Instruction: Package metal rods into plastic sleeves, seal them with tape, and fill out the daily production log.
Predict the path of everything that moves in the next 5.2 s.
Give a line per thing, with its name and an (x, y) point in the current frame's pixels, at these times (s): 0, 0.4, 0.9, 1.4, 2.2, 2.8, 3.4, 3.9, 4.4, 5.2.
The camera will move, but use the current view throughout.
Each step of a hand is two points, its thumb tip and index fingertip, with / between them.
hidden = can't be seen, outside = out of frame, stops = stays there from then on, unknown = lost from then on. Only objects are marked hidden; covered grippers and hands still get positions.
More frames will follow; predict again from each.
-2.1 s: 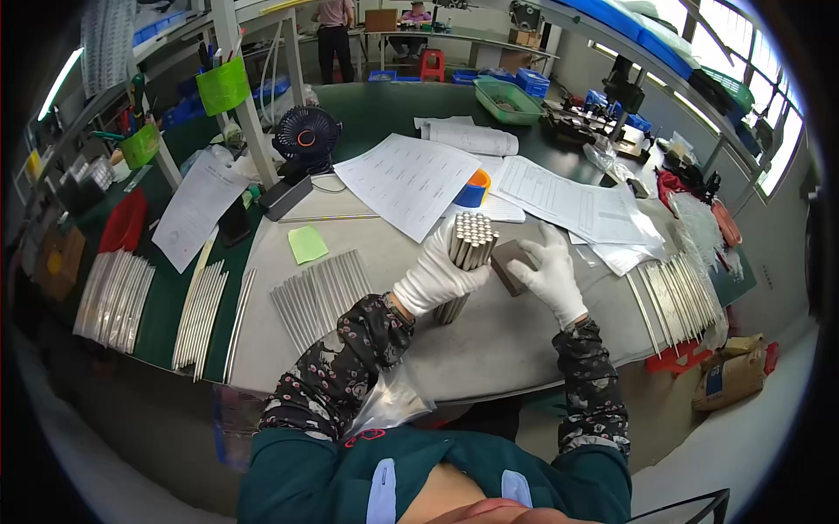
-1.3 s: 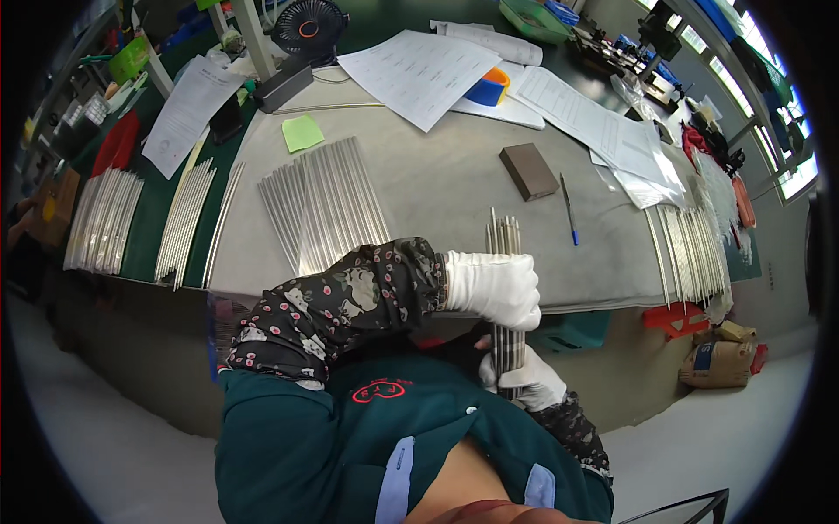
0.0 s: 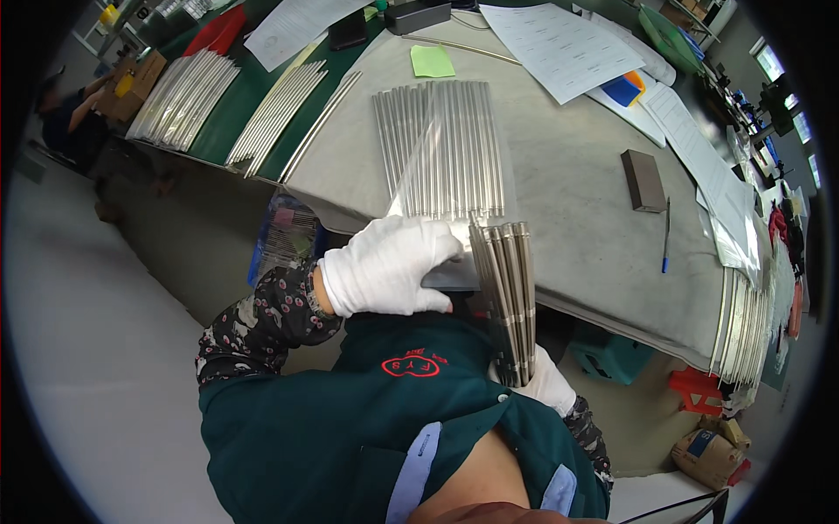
bundle of metal rods: (509, 301) (610, 197) (613, 175) (652, 269) (557, 304) (478, 310) (480, 302) (449, 145) (499, 146) (524, 159)
clear plastic sleeve with rods: (440, 170) (449, 142) (449, 142) (449, 142) (451, 177) (442, 170) (440, 163) (414, 127) (462, 142) (517, 167)
left hand: (442, 301)/(453, 254) (645, 241)/(644, 197) (619, 221)/(639, 187) (613, 250)/(625, 239) (429, 268)/(449, 232) (431, 255)/(425, 239) (480, 239)/(460, 239) (496, 235)/(479, 229) (564, 256)/(538, 244) (508, 294)/(501, 288)
right hand: (489, 388)/(493, 356) (551, 287)/(562, 262) (553, 218)/(577, 181) (717, 263)/(675, 222) (510, 372)/(518, 363) (482, 399)/(472, 354) (482, 385)/(477, 358) (441, 189)/(434, 174) (535, 158)/(556, 134) (514, 249)/(516, 196)

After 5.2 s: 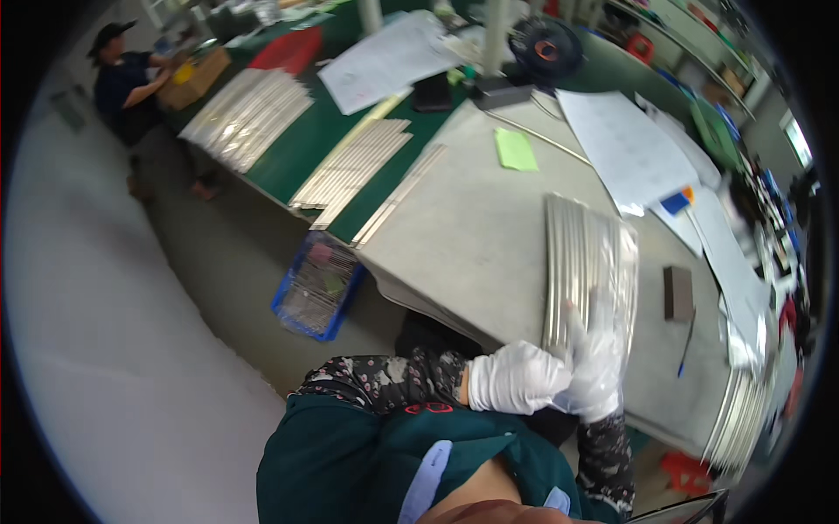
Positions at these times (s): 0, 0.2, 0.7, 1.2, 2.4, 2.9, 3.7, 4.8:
bundle of metal rods: (590, 272) (589, 289) (581, 292) (574, 297) (590, 297) (585, 297) (571, 298) (571, 298)
clear plastic sleeve with rods: (590, 288) (593, 301) (588, 310) (586, 310) (590, 304) (588, 309) (589, 319) (567, 331)
left hand: (553, 393)/(549, 387) (547, 408)/(542, 397) (560, 354)/(583, 298) (533, 366)/(575, 302) (517, 319)/(544, 272) (505, 339)/(550, 300) (508, 403)/(509, 376) (485, 394)/(456, 418)
right hand: (563, 351)/(577, 306) (576, 362)/(595, 319) (561, 382)/(587, 340) (574, 368)/(596, 334) (535, 397)/(545, 352) (535, 382)/(560, 331) (600, 434)/(608, 434) (545, 391)/(538, 389)

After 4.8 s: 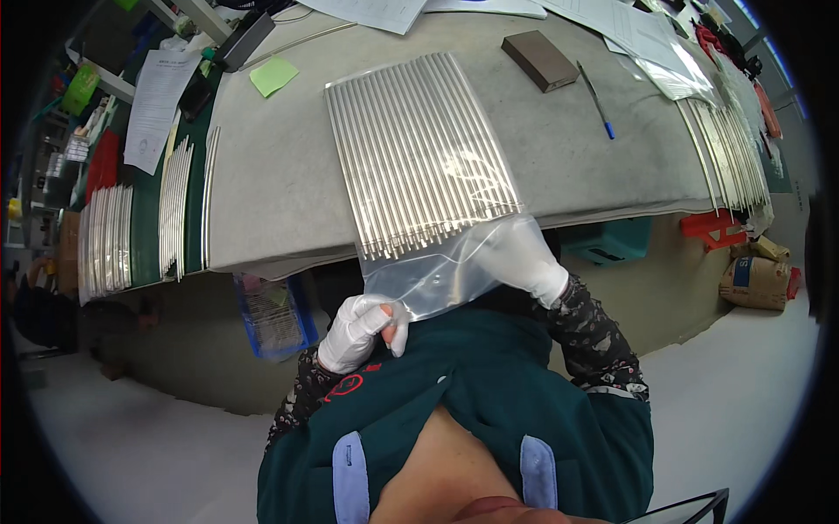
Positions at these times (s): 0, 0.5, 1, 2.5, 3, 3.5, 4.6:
bundle of metal rods: (419, 157) (419, 157) (422, 144) (430, 151) (429, 143) stops
orange and blue tape dispenser: outside outside outside outside outside outside (560, 54)
left hand: (386, 305)/(392, 344) (359, 316)/(365, 352) (325, 253)/(381, 263) (385, 251)/(411, 272) (365, 330)/(370, 350) (462, 239)/(475, 174) (472, 181)/(457, 85)
right hand: (469, 250)/(462, 253) (376, 272)/(358, 274) (489, 258)/(474, 240) (494, 224)/(492, 260) (531, 312)/(538, 332) (528, 100)/(529, 110) (615, 98)/(577, 76)

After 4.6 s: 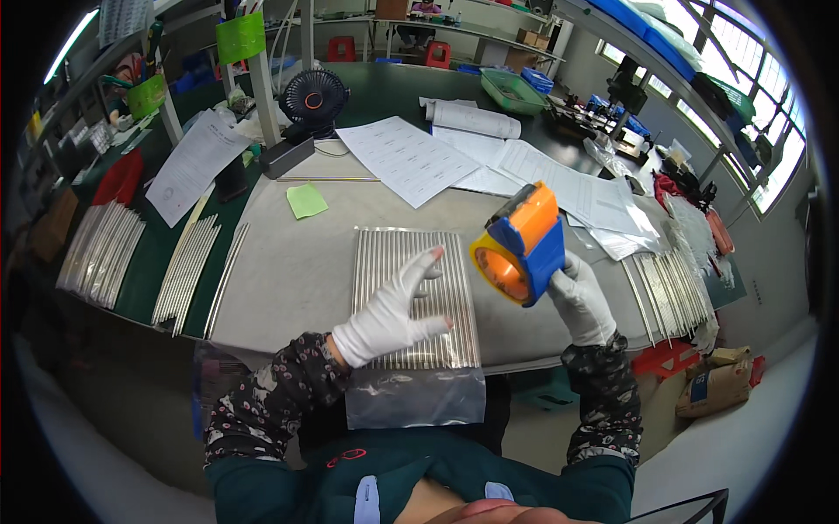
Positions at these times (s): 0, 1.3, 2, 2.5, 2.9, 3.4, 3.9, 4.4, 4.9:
orange and blue tape dispenser: (520, 246) (546, 328) (575, 226) (590, 286) stops
strip of clear tape: hidden (377, 265) (462, 287) (514, 264) (422, 352) (421, 445) (413, 424) stops
left hand: (447, 331)/(448, 261) (268, 194)/(270, 205) (454, 288)/(448, 287) (466, 280)/(528, 267) (347, 338)/(361, 302) (318, 451)/(337, 447) (300, 428)/(319, 421) (293, 430)/(318, 424) (331, 463)/(299, 417)
right hand: (554, 274)/(532, 256) (566, 354)/(553, 314) (563, 246)/(580, 219) (578, 250)/(483, 226) (525, 384)/(474, 425) (505, 435)/(516, 433) (498, 412)/(511, 408) (524, 397)/(533, 404) (481, 453)/(486, 424)

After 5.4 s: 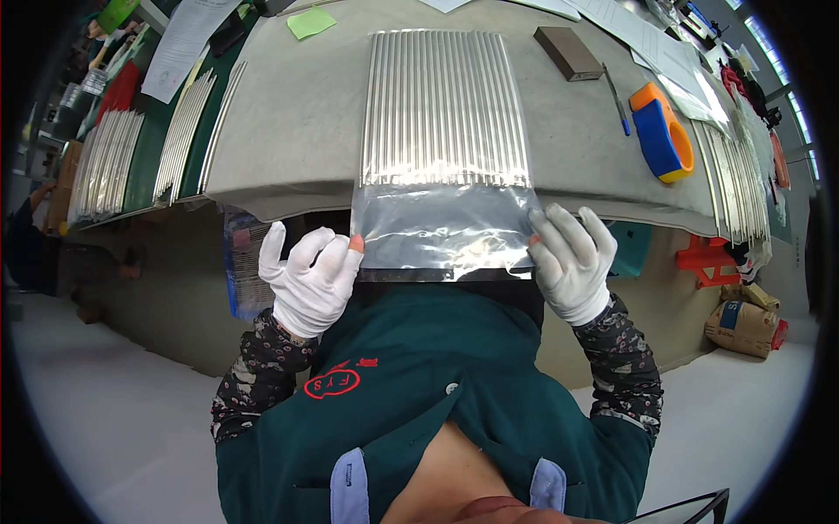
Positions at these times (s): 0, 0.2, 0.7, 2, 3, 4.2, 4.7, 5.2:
bundle of metal rods: (443, 107) (445, 116) (445, 151) (424, 160) (424, 158) (473, 174) (484, 170) (341, 112)
clear plastic sleeve with rods: (443, 147) (444, 156) (444, 174) (427, 153) (424, 158) (483, 183) (502, 174) (379, 110)
strip of clear tape: (443, 266) (445, 278) (432, 306) (410, 225) (411, 220) (472, 239) (484, 228) (324, 163)
left hand: (350, 246)/(351, 250) (346, 257)/(353, 262) (329, 281)/(317, 277) (313, 188)/(303, 183) (322, 185)/(314, 183) (419, 206)/(450, 218) (455, 232)/(473, 219) (279, 206)/(304, 164)
right hand: (537, 242)/(538, 237) (541, 250)/(543, 252) (553, 300)/(554, 280) (500, 226)/(506, 225) (494, 222)/(461, 222) (537, 229)/(516, 217) (546, 217)/(521, 190) (392, 135)/(369, 116)

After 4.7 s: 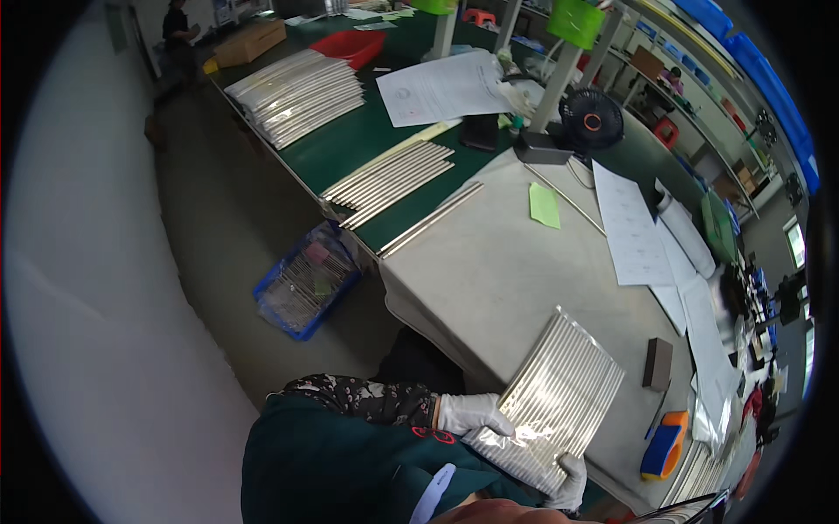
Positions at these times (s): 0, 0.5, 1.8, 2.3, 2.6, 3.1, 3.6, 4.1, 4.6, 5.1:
bundle of metal rods: (551, 400) (497, 289) (287, 79) hidden hidden hidden hidden hidden hidden hidden
clear plastic sleeve with rods: (551, 400) (524, 302) (284, 78) (284, 75) (318, 81) stops
strip of clear tape: (524, 439) (483, 335) (261, 87) hidden hidden hidden hidden hidden hidden hidden
production log sheets: (708, 341) (708, 341) (708, 341) (708, 341) (708, 341) (708, 341) (725, 338) (731, 303) (626, 323) (581, 324)
brown sanding block: (657, 364) (657, 364) (657, 364) (657, 364) (657, 364) (657, 364) (657, 364) (657, 364) (657, 364) (672, 344)
left hand: (511, 434)/(523, 429) (437, 341)/(469, 322) (242, 87)/(227, 89) (220, 94)/(213, 97) (205, 105)/(204, 104) (392, 162)/(402, 126) (498, 293)/(526, 270) (506, 299)/(532, 282) (515, 296)/(548, 261) (502, 309)/(530, 302)
right hand: (564, 457)/(560, 427) (541, 363)/(528, 323) (341, 53)/(350, 49) (383, 180)/(380, 156) (587, 314)/(589, 314) (687, 418)/(686, 419) (688, 366)/(696, 348) (719, 347)/(718, 347) (595, 380)/(604, 378) (660, 364)/(686, 342)

